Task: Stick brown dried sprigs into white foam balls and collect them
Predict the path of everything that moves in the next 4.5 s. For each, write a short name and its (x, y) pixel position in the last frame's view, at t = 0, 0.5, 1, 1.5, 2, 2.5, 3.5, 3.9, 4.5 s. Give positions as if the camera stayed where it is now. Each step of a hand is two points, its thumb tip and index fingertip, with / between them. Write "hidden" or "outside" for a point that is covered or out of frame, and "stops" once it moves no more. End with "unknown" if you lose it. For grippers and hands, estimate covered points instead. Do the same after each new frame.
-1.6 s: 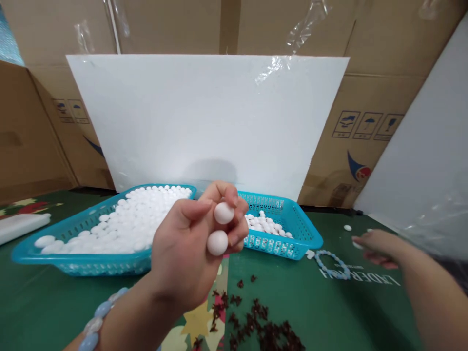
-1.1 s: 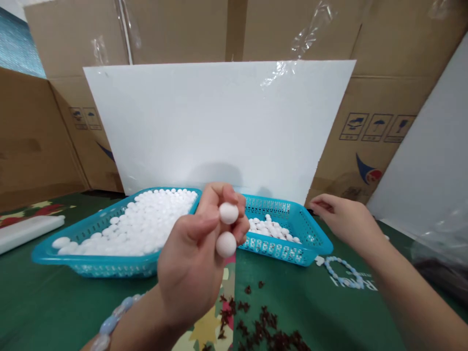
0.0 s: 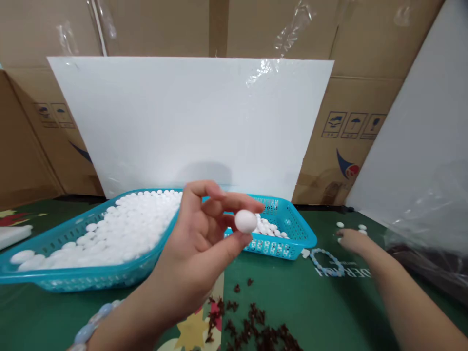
white foam ball: (246, 221) (259, 228) (245, 211) (228, 201) (228, 207) (241, 219) (275, 254) (281, 262) (283, 262)
brown dried sprig: hidden hidden hidden hidden hidden hidden hidden (315, 264) (296, 257)
left hand: (249, 231)/(226, 201) (259, 232)/(259, 220) (236, 204)/(253, 192) (235, 204)/(229, 197) (230, 212)/(238, 192) (243, 224)/(244, 200) (272, 267)/(276, 238) (281, 280)/(281, 250) (282, 277)/(282, 249)

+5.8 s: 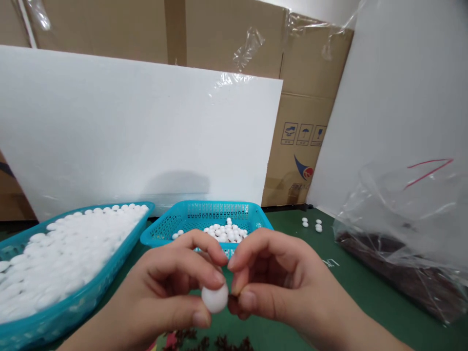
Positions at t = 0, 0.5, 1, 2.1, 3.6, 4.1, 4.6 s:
white foam ball: (215, 296) (219, 294) (227, 305) (223, 304) (212, 331) (222, 297) (223, 279)
brown dried sprig: (234, 298) (233, 292) (234, 303) (233, 297) hidden (225, 278) hidden
left hand: (216, 315)/(220, 286) (208, 311)/(223, 322) (211, 307)/(220, 313) (214, 312)/(220, 307) outside/(216, 316) unknown
right hand: (220, 332)/(237, 272) (221, 319)/(237, 266) (215, 325)/(240, 283) (228, 290)/(239, 289) unknown

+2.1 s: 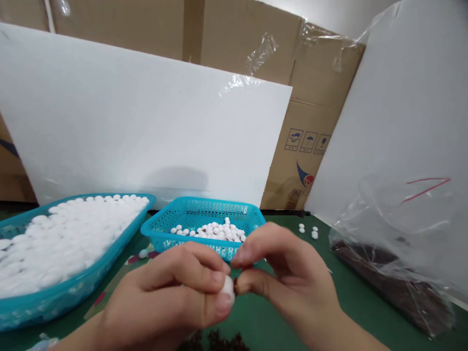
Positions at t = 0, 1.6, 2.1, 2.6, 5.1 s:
white foam ball: (227, 290) (217, 313) (227, 283) (226, 269) hidden
brown dried sprig: (235, 286) (222, 308) (231, 267) hidden hidden
left hand: (217, 297)/(226, 291) (201, 338)/(221, 300) (210, 289)/(245, 300) (217, 268)/(228, 284) unknown

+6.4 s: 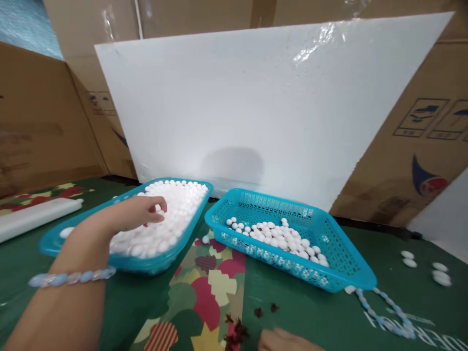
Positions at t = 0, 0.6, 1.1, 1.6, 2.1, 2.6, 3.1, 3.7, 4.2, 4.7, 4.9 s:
white foam ball: hidden (177, 198) (254, 233) hidden hidden hidden (222, 242) (264, 244) (277, 260) (280, 270) (281, 280)
white foam ball: (206, 239) (206, 239) hidden hidden hidden hidden (226, 273) (313, 294) (351, 318) hidden hidden
partly filled teal basket: (282, 239) (282, 239) (282, 239) (282, 239) (273, 233) (270, 239) (274, 229) (306, 232) stops
brown dried sprig: hidden outside (301, 317) hidden hidden hidden hidden hidden hidden hidden hidden
left hand: (164, 215)/(164, 216) (180, 202)/(183, 201) (258, 237)/(266, 230) (221, 233)/(218, 237) (212, 227)/(206, 223) (212, 231)/(208, 227) (229, 270)/(228, 252) (303, 301)/(276, 260) (331, 310)/(302, 282) (336, 325)/(300, 294) (338, 332)/(323, 322)

